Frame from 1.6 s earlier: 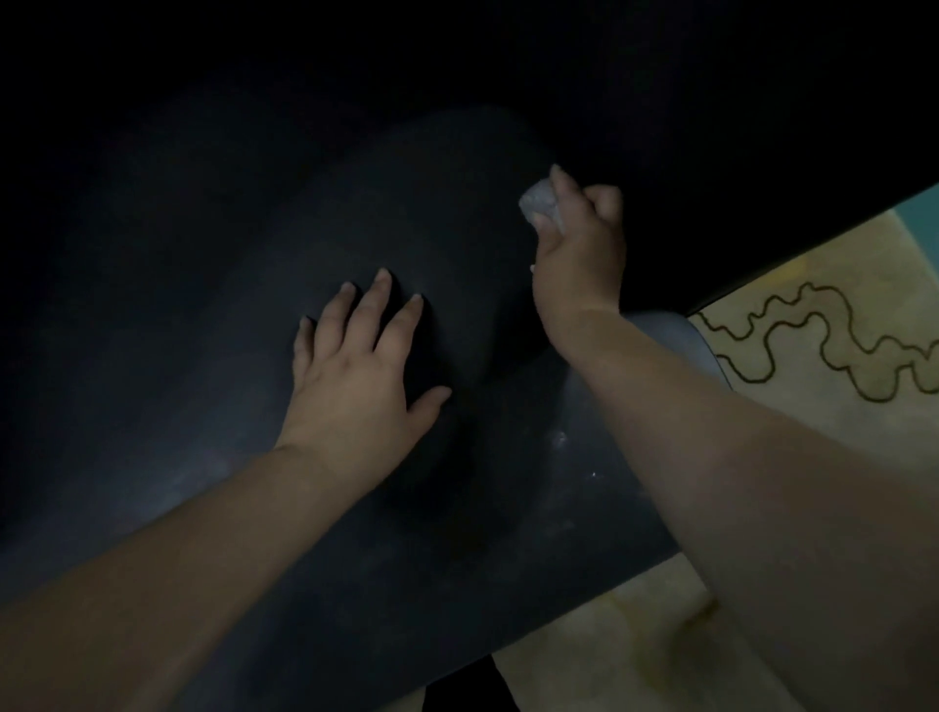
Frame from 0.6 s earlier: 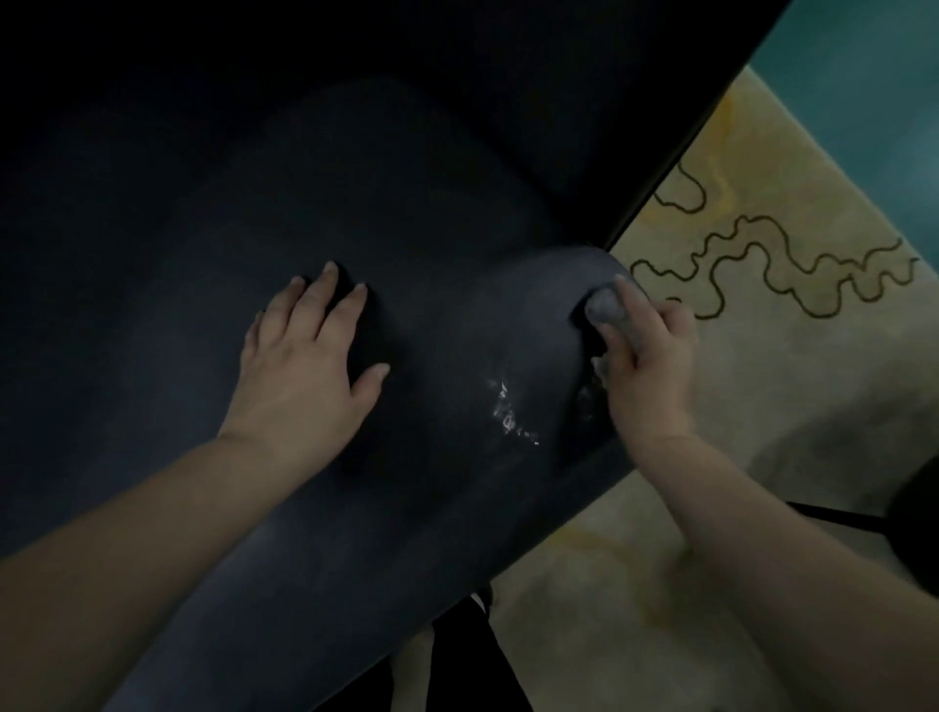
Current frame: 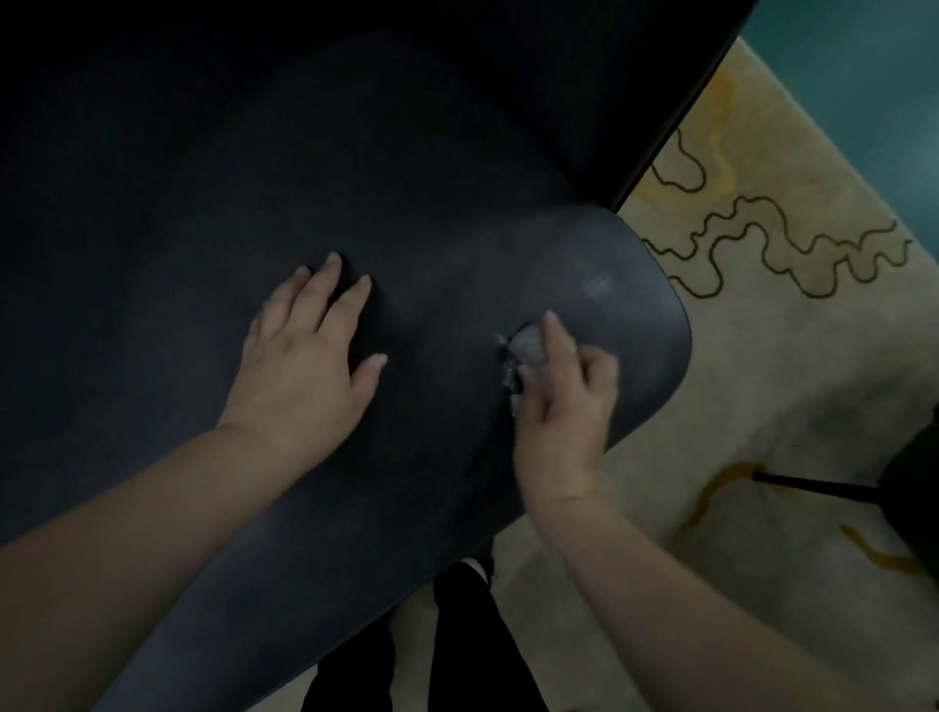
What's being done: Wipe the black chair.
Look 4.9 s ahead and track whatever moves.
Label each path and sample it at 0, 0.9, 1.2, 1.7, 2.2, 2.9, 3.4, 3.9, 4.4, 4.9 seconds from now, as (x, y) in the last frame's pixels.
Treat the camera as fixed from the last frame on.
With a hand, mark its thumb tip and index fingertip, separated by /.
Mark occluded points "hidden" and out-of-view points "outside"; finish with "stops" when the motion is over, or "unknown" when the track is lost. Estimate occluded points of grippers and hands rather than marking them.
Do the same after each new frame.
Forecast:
small grey cloth: (528, 348) (515, 335) (453, 375) (372, 419) (328, 451) (212, 532) outside hidden hidden hidden
left hand: (379, 357)/(356, 278) (327, 410)/(311, 330) (291, 419)/(280, 343) (234, 483)/(223, 404) (147, 537)/(125, 461) outside unknown
right hand: (534, 365)/(545, 318) (519, 354)/(524, 306) (469, 393)/(469, 339) (404, 453)/(393, 383) (356, 484)/(345, 413) (219, 557)/(221, 481) unknown

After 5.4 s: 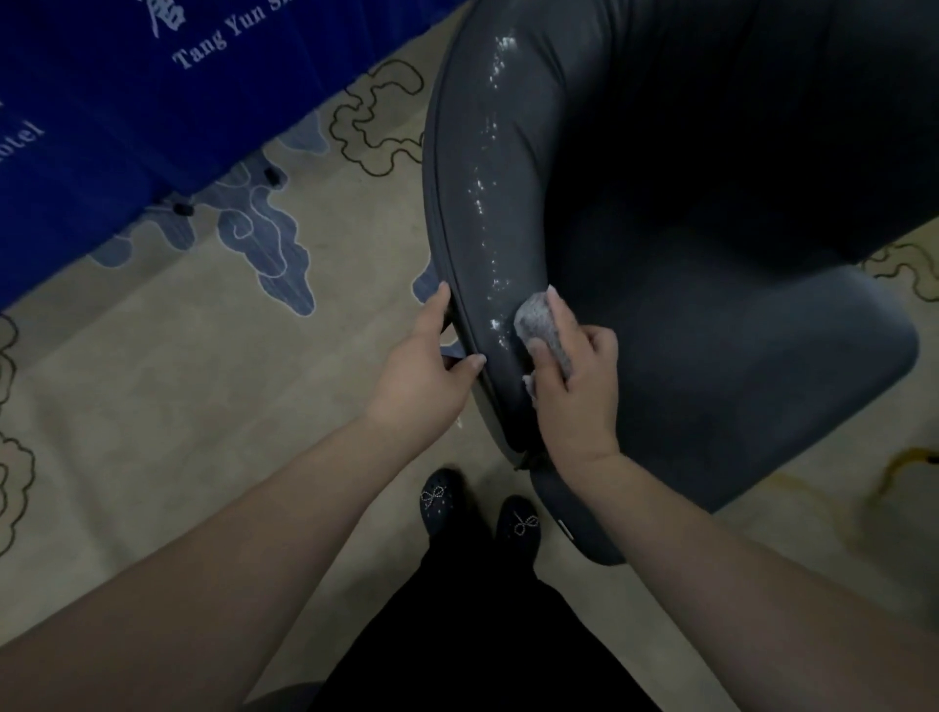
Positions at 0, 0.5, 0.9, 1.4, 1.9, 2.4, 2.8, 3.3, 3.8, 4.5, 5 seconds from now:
small grey cloth: (537, 327) (501, 339) (489, 304) (485, 278) (471, 266) (468, 166) (476, 126) (473, 111) (481, 78) (497, 48) outside
left hand: (481, 356)/(451, 277) (479, 352)/(441, 258) (480, 349)/(442, 250) (465, 349)/(441, 243) (436, 231)/(438, 136) (433, 184)/(452, 86) (448, 121)/(455, 29) (454, 103)/(473, 33) (462, 67)/outside (483, 7)/outside outside
right hand: (533, 340)/(551, 283) (511, 361)/(509, 306) (506, 321)/(496, 263) (498, 298)/(479, 246) (493, 288)/(467, 230) (477, 192)/(468, 137) (488, 153)/(484, 93) (481, 132)/(479, 74) (492, 90)/(487, 48) (505, 73)/(507, 14) (531, 24)/outside

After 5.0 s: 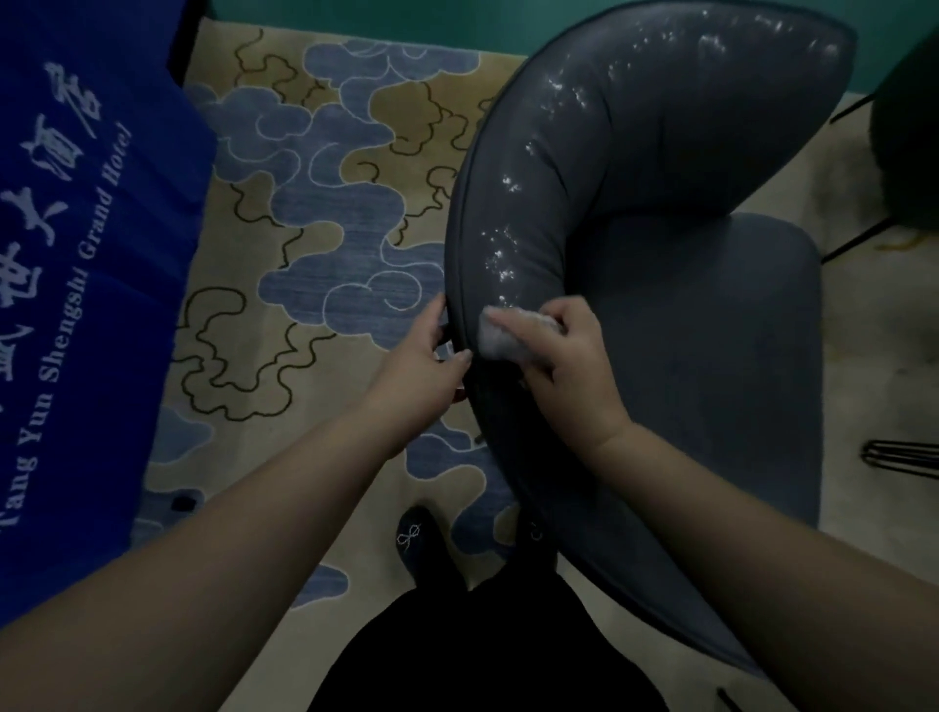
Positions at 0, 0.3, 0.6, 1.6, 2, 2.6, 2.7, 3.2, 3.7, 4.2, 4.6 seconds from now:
small grey cloth: (500, 338) (508, 363) (497, 313) (489, 212) (488, 164) (510, 156) (511, 164) (530, 113) (537, 98) (550, 82) (567, 75)
left hand: (470, 349)/(467, 282) (459, 318)/(437, 259) (461, 298)/(435, 239) (473, 271)/(458, 185) (476, 250)/(477, 147) (479, 226)/(491, 116) (483, 221)/(492, 114) (508, 177)/(511, 83) (516, 156)/(531, 61) (531, 105)/(563, 26) (537, 88)/(586, 20)
right hand: (525, 348)/(498, 305) (529, 380)/(501, 334) (516, 329)/(495, 283) (512, 227)/(492, 180) (509, 183)/(493, 137) (518, 183)/(515, 126) (520, 189)/(514, 129) (544, 140)/(540, 83) (548, 127)/(550, 71) (554, 106)/(560, 48) (566, 97)/(585, 40)

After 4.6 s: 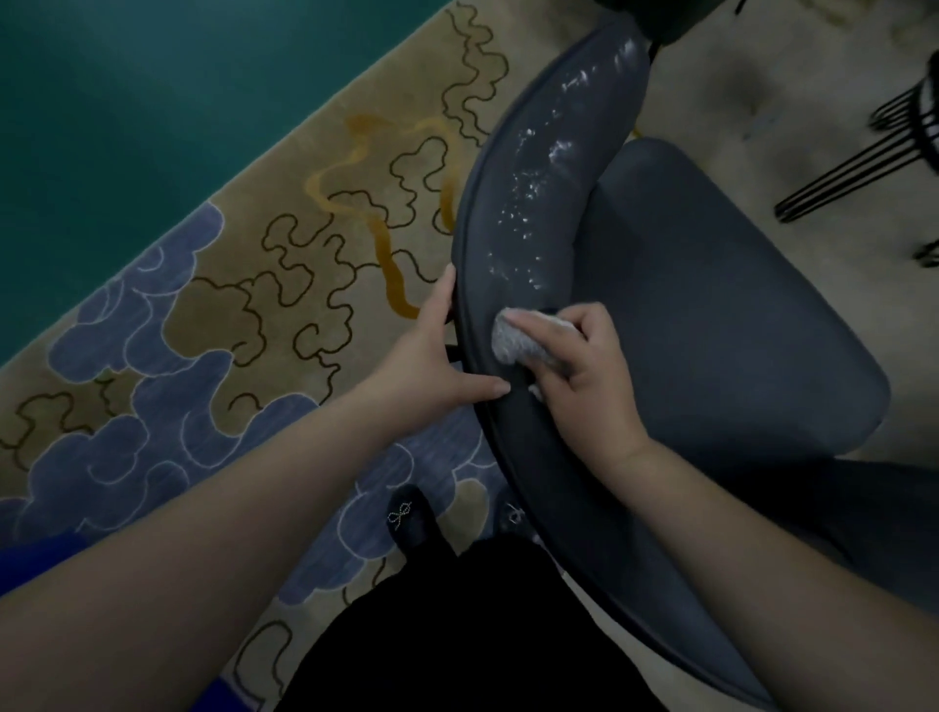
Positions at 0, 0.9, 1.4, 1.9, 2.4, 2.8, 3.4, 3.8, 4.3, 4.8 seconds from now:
small grey cloth: (516, 341) (503, 227) (513, 168) (524, 150) (530, 149) (547, 116) (588, 59) (646, 16) (618, 52) (594, 42)
left hand: (510, 386)/(458, 258) (511, 308)/(457, 199) (509, 258)/(476, 156) (503, 212)/(500, 111) (507, 190)/(521, 95) (525, 153)/(536, 75) (549, 134)/(558, 58) (575, 110)/(582, 36) (585, 115)/(593, 33) (585, 105)/(590, 61)
right hand: (528, 352)/(508, 304) (514, 238)/(497, 190) (522, 182)/(509, 137) (530, 174)/(524, 114) (535, 173)/(536, 105) (548, 138)/(555, 74) (589, 80)/(600, 24) (641, 26)/outside (619, 64)/(631, 14) (592, 63)/(596, 2)

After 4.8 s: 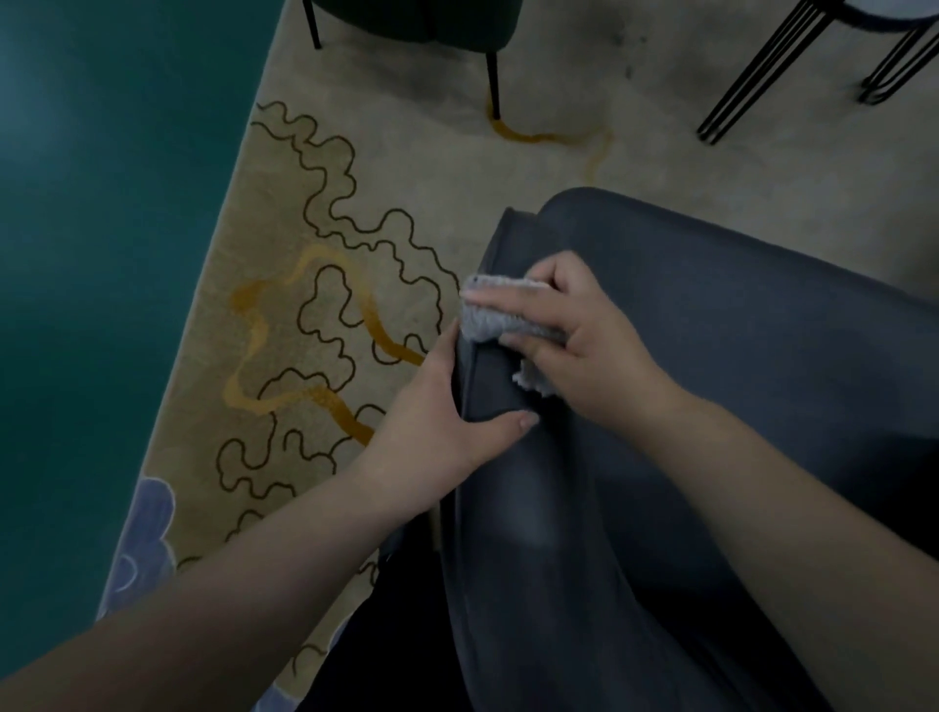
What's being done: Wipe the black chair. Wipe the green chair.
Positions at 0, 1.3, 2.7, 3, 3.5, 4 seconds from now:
small grey cloth: (496, 316) (530, 499) (404, 234) (350, 127) outside outside
left hand: (537, 415)/(500, 323) (504, 610)/(450, 404) (78, 249)/(106, 170) (45, 148)/(82, 90) outside outside
right hand: (506, 329)/(472, 278) (537, 502)/(503, 475) (395, 224)/(416, 170) (334, 106)/(361, 65) outside outside

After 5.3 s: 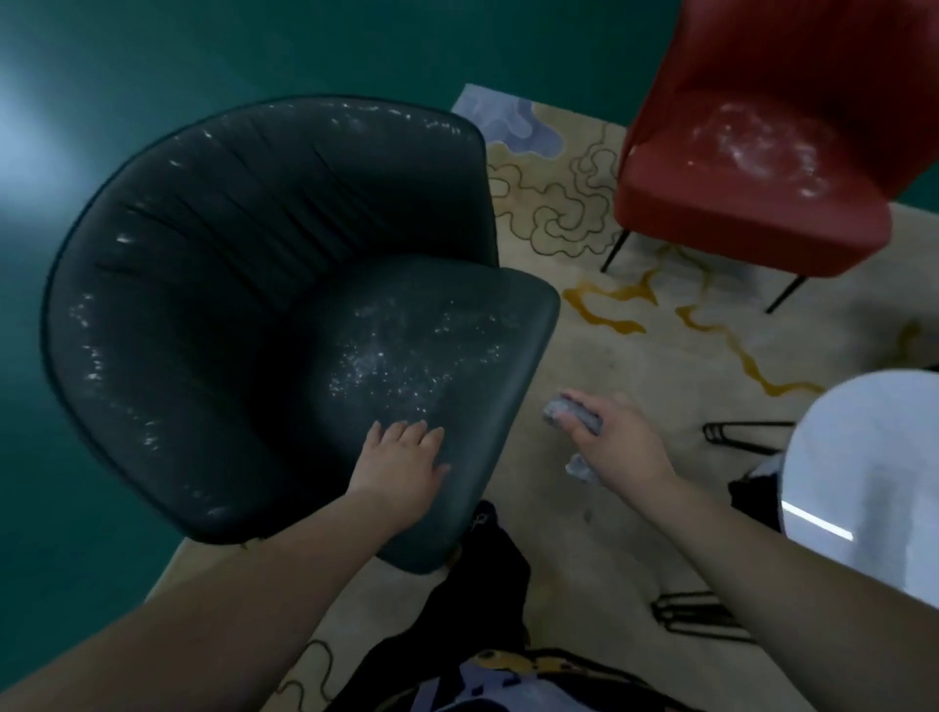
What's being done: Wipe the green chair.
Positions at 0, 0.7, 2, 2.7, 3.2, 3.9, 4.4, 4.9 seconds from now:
small grey cloth: (572, 418) (456, 279) (379, 469) (410, 491) (418, 485) (397, 497) (413, 502) (441, 492)
left hand: (448, 457)/(441, 418) (398, 377)/(369, 354) (414, 526)/(380, 542) (419, 522)/(383, 537) (422, 523)/(382, 536) (427, 520)/(384, 533) (425, 529)/(384, 534) (430, 550)/(392, 546)
right hand: (558, 409)/(560, 389) (443, 278)/(437, 267) (390, 472)/(352, 464) (420, 478)/(396, 491) (425, 468)/(410, 484) (405, 482)/(390, 496) (420, 486)/(407, 500) (444, 475)/(436, 494)

